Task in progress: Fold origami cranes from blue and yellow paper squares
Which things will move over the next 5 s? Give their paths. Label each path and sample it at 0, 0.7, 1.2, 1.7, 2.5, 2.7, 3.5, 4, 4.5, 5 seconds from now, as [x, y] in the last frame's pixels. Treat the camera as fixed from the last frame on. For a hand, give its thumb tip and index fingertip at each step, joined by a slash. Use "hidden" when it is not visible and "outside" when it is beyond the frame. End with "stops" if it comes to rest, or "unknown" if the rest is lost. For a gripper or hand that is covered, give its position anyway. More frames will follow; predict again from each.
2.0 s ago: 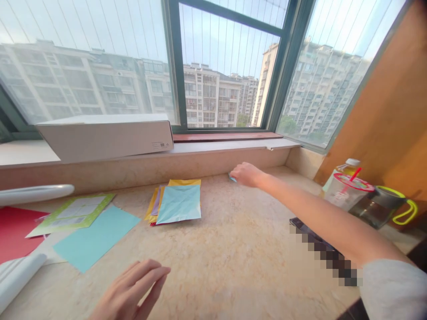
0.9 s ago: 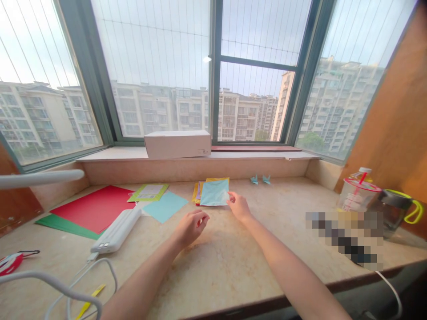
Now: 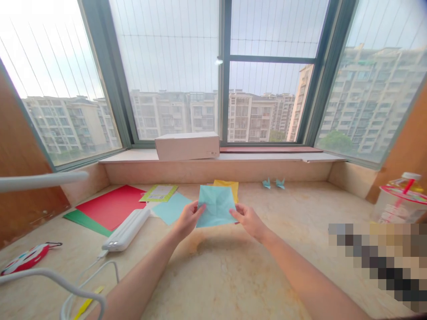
light blue origami paper square: [216, 205] [223, 211] [217, 208] [211, 205] [218, 209] [225, 220] [220, 206] [221, 212] [220, 225] [220, 225]
left hand: [208, 205]/[212, 205] [205, 215]/[215, 212] [206, 205]/[219, 213] [215, 214]/[218, 211] [221, 218]/[222, 224] [219, 218]/[224, 215] [218, 216]/[220, 214] [216, 213]/[213, 206] [221, 218]/[220, 221] [224, 225]/[219, 222]
right hand: [229, 212]/[227, 211] [238, 201]/[233, 200] [233, 216]/[227, 217] [229, 219]/[227, 219] [225, 216]/[226, 218] [226, 220]/[225, 213] [223, 217]/[223, 216] [223, 217]/[222, 220] [219, 226]/[214, 223] [226, 223]/[219, 219]

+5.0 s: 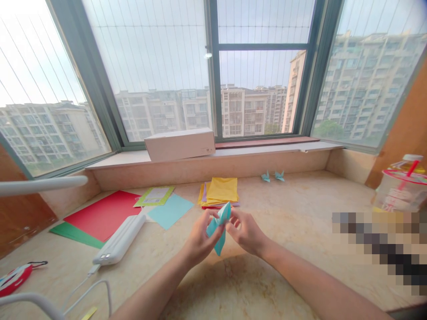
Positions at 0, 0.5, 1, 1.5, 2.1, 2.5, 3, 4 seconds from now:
left hand: [224, 226]/[219, 223] [221, 227]/[224, 209] [213, 222]/[219, 207] [214, 218]/[219, 208] [225, 222]/[225, 223] [209, 208]/[208, 206] [222, 218]/[225, 223] [217, 215]/[214, 213]
right hand: [226, 224]/[219, 220] [222, 226]/[218, 217] [226, 220]/[219, 210] [233, 219]/[218, 216] [224, 217]/[221, 211] [223, 220]/[219, 221] [222, 224]/[217, 218] [225, 227]/[214, 222]

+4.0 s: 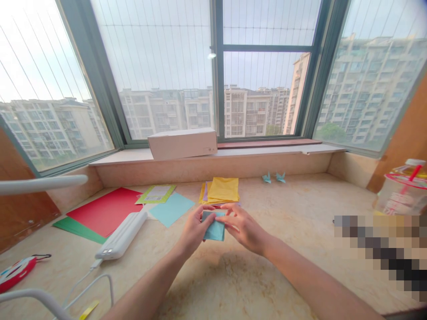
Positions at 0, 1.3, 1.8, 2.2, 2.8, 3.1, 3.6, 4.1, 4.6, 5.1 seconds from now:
light blue origami paper square: [214, 227] [216, 220] [218, 220] [220, 212] [225, 210] [224, 209] [223, 212] [223, 210] [224, 210] [226, 226]
left hand: [218, 213]/[216, 212] [221, 221]/[224, 223] [225, 223]/[229, 216] [221, 215]/[227, 216] [220, 216]/[220, 217] [219, 213]/[213, 205] [222, 215]/[223, 221] [222, 214]/[222, 220] [223, 216]/[224, 220] [225, 221]/[227, 225]
right hand: [226, 226]/[215, 220] [224, 229]/[222, 235] [225, 220]/[224, 225] [225, 217]/[224, 212] [230, 211]/[227, 215] [230, 211]/[226, 211] [228, 213]/[228, 210] [229, 212]/[229, 203] [230, 209]/[235, 206] [230, 217]/[222, 211]

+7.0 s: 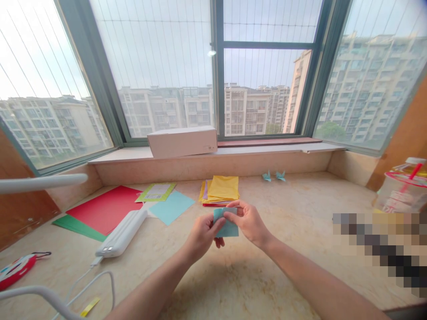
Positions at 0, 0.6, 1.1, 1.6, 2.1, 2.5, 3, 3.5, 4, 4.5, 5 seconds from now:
light blue origami paper square: [226, 223] [212, 214] [225, 226] [220, 220] [225, 226] [219, 218] [222, 218] [217, 215] stops
left hand: [226, 218]/[226, 226] [213, 207]/[216, 216] [225, 219]/[224, 231] [225, 214]/[225, 221] [229, 219]/[226, 236] [222, 211]/[225, 227] [229, 220]/[226, 224] [215, 206]/[221, 219] [216, 208]/[225, 215] [219, 209]/[226, 215] [220, 211]/[225, 216]
right hand: [224, 213]/[228, 208] [217, 230]/[213, 207] [224, 214]/[223, 219] [225, 213]/[225, 221] [227, 209]/[227, 219] [220, 228]/[218, 204] [233, 210]/[225, 201] [229, 220]/[221, 219] [224, 220]/[219, 224] [226, 215]/[226, 217] [222, 223]/[219, 225]

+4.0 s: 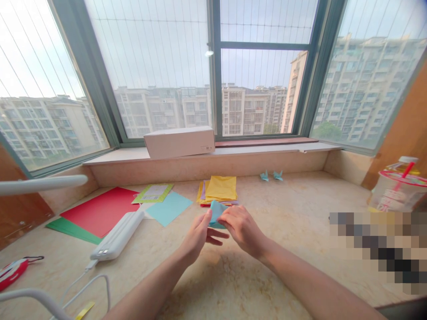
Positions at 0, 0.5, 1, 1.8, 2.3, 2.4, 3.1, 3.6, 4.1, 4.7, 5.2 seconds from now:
light blue origami paper square: [217, 214] [218, 212] [216, 214] [221, 216] [218, 221] [218, 227] [223, 223] [223, 227] [223, 231] [214, 218] [218, 218]
left hand: [213, 209]/[222, 216] [216, 210]/[224, 216] [218, 212]/[223, 217] [220, 217]/[223, 222] [219, 214]/[221, 211] [217, 212]/[221, 211] [226, 221]/[228, 213] [219, 236]/[228, 222] [224, 218]/[229, 219] [215, 211]/[215, 212] [217, 213]/[223, 218]
right hand: [222, 221]/[216, 225] [223, 216]/[223, 218] [220, 224]/[216, 226] [223, 220]/[224, 212] [227, 215]/[223, 212] [226, 218]/[221, 216] [227, 212]/[225, 211] [230, 212]/[226, 210] [230, 209]/[228, 207] [219, 219]/[216, 205] [225, 219]/[218, 211]

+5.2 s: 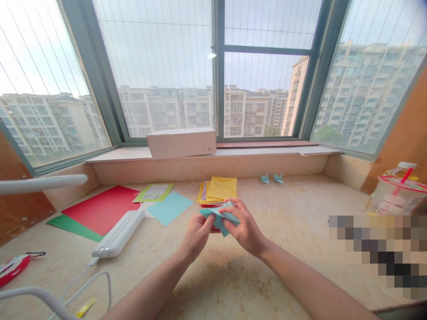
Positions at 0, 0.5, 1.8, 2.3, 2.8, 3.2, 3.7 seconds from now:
light blue origami paper square: [220, 218] [220, 214] [213, 211] [211, 213] [212, 220] [214, 218] [218, 208]
left hand: [218, 213]/[224, 219] [213, 207]/[218, 207] [216, 210]/[218, 208] [216, 213]/[213, 216] [219, 217]/[216, 220] [220, 217]/[219, 218] [222, 219]/[225, 211]
right hand: [226, 219]/[219, 212] [226, 211]/[221, 207] [225, 225]/[211, 221] [219, 231]/[211, 227] [225, 231]/[215, 225] [223, 224]/[217, 225] [226, 213]/[225, 215]

